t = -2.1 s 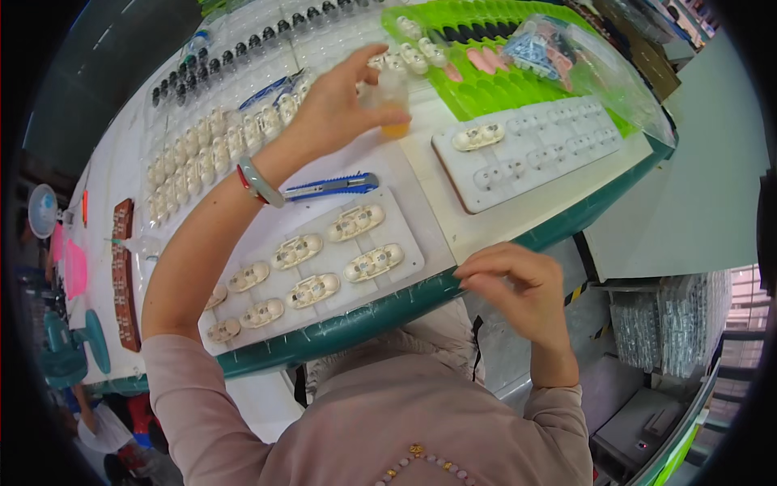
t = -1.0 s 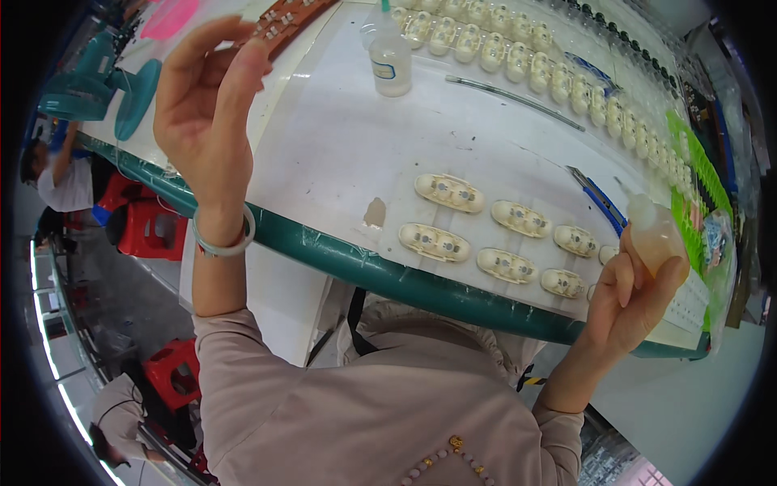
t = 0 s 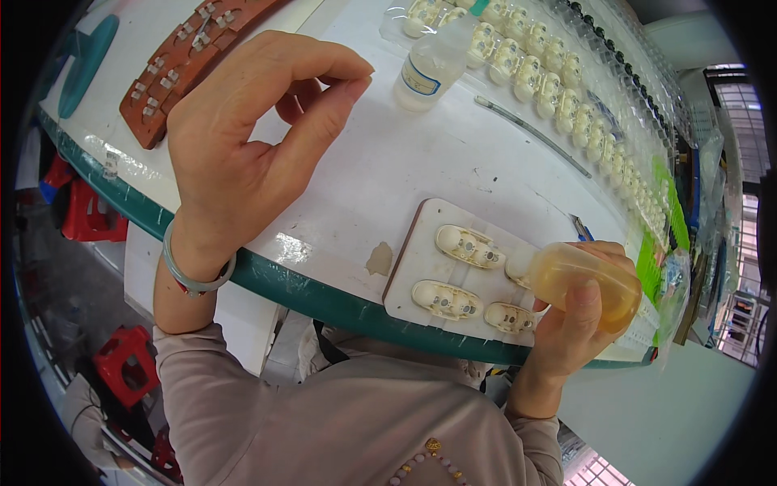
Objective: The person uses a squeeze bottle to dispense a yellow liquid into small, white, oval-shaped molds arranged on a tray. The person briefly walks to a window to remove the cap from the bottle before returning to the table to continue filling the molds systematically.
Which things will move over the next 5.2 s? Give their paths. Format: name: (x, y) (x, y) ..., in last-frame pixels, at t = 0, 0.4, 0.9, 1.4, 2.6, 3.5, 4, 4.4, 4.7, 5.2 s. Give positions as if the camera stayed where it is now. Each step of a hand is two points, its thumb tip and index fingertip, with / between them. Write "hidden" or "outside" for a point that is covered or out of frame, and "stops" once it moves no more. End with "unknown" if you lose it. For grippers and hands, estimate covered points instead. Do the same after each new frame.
squeeze bottle of yellow liquid: (580, 282) (576, 273) (581, 266) (626, 228) (648, 230) (686, 268) (680, 255) (679, 258) (677, 265) (670, 235)
left hand: (335, 89)/(350, 70) (335, 92)/(353, 75) (342, 87)/(354, 72) (347, 95)/(355, 80) (683, 207)/(647, 184) (670, 305)/(682, 251) (662, 298)/(668, 233) (688, 292)/(664, 233) (677, 287)/(662, 238) (680, 255)/(657, 216)
right hand: (579, 285)/(588, 254) (589, 270)/(581, 244) (612, 263)/(591, 243) (655, 225)/(640, 211) (652, 286)/(660, 223) (674, 294)/(707, 254) (681, 289)/(696, 239) (694, 276)/(704, 230) (710, 271)/(697, 227) (707, 221)/(686, 211)

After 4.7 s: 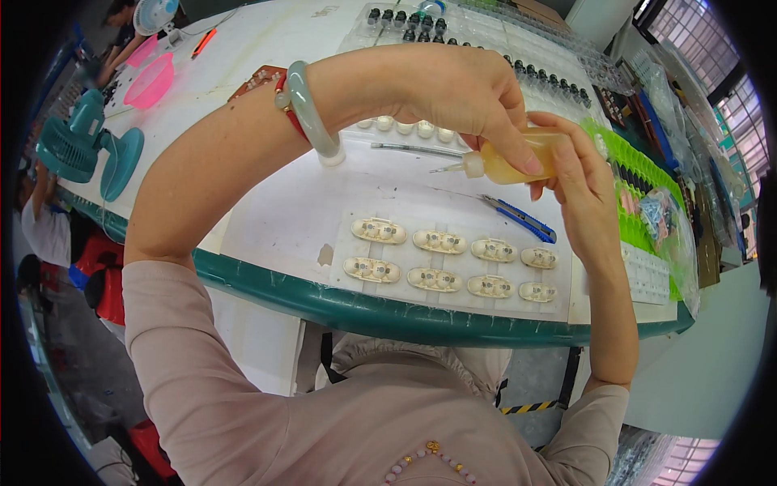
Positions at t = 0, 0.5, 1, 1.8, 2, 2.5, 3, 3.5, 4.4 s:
squeeze bottle of yellow liquid: (520, 158) (486, 141) (469, 131) (482, 133) (491, 150) (497, 143) (492, 115) (473, 129) (426, 143)
left hand: (527, 171)/(502, 152) (497, 145)/(475, 139) (481, 138)/(450, 118) (508, 134)/(507, 124) (516, 154)/(518, 117) (519, 161)/(527, 113) (487, 127)/(490, 78) (406, 159)/(405, 108) (398, 206)/(412, 147)
right hand: (555, 137)/(534, 123) (508, 107)/(509, 119) (498, 111)/(488, 92) (539, 85)/(497, 100) (512, 97)/(512, 123) (531, 82)/(508, 102) (498, 43)/(492, 62) (499, 68)/(481, 80) (440, 57)/(422, 98)

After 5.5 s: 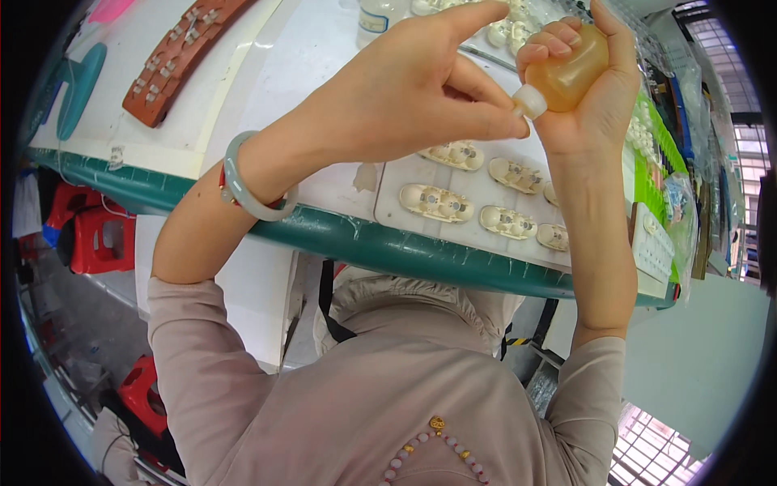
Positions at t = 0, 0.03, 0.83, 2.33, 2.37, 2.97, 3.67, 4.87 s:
squeeze bottle of yellow liquid: (566, 70) (568, 72) (553, 68) (509, 64) (512, 63) (529, 64) (520, 63) (511, 59)
left hand: (526, 125)/(509, 19) (525, 128)/(510, 30) (498, 125)/(499, 56) (466, 111)/(467, 38) (468, 105)/(465, 37) (463, 122)/(465, 8) (452, 114)/(460, 16) (451, 106)/(435, 64)
right hand: (608, 3)/(585, 23) (607, 2)/(584, 23) outside/(572, 14) outside outside outside/(555, 3) outside/(545, 16) (553, 2)/(534, 17)

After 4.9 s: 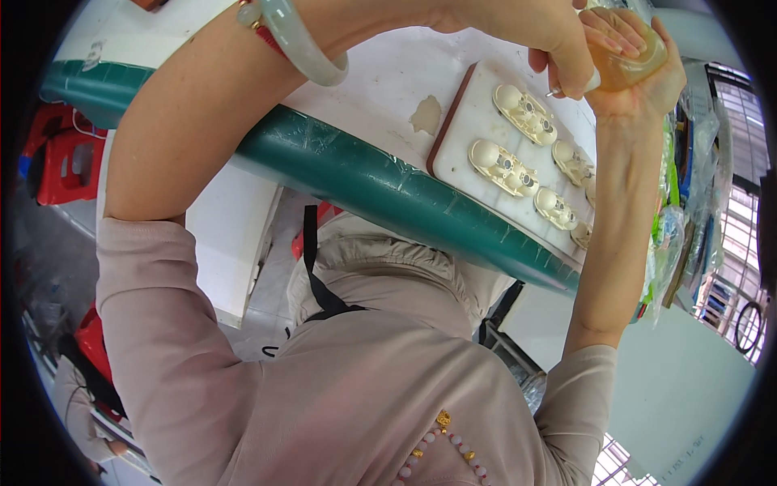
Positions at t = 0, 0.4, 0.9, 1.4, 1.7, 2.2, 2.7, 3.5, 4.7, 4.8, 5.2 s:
squeeze bottle of yellow liquid: (624, 55) (619, 45) (646, 78) (637, 65) (633, 61) (633, 56) (633, 55) (627, 51) stops
left hand: (581, 73)/(544, 21) (584, 71)/(542, 51) unknown
right hand: (661, 26)/(649, 30) (636, 13)/(632, 26) (714, 49)/(682, 52) unknown

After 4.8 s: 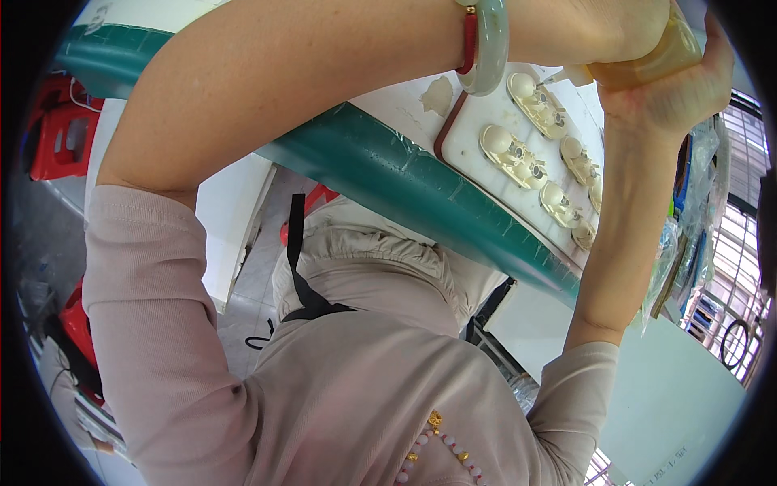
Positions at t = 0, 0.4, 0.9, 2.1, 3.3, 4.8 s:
squeeze bottle of yellow liquid: (648, 57) (648, 56) (648, 57) (681, 77) (701, 80) (713, 129)

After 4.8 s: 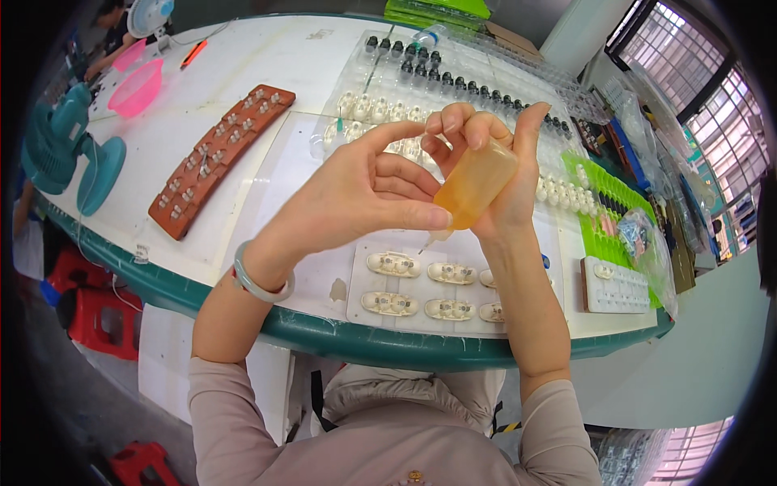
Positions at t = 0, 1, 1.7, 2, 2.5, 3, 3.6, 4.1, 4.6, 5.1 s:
squeeze bottle of yellow liquid: (475, 185) (443, 186) (396, 201) (389, 200) (383, 207) (381, 208) (380, 208) (380, 203) (514, 170) (523, 315)
left hand: (449, 221)/(426, 140) (436, 64)/(466, 157) (337, 85)/(444, 150) (326, 96)/(431, 152) (320, 112)/(389, 154) (366, 137)/(340, 186) (329, 112)/(373, 132) (323, 112)/(386, 125) (344, 109)/(399, 97) (506, 288)/(517, 333)
right hand: (549, 108)/(485, 155) (511, 96)/(414, 148) (449, 85)/(368, 176) (420, 82)/(364, 177) (391, 88)/(364, 182) (388, 95)/(369, 186) (388, 97)/(378, 183) (391, 103)/(383, 185) (592, 130)/(514, 136) (474, 368)/(482, 351)

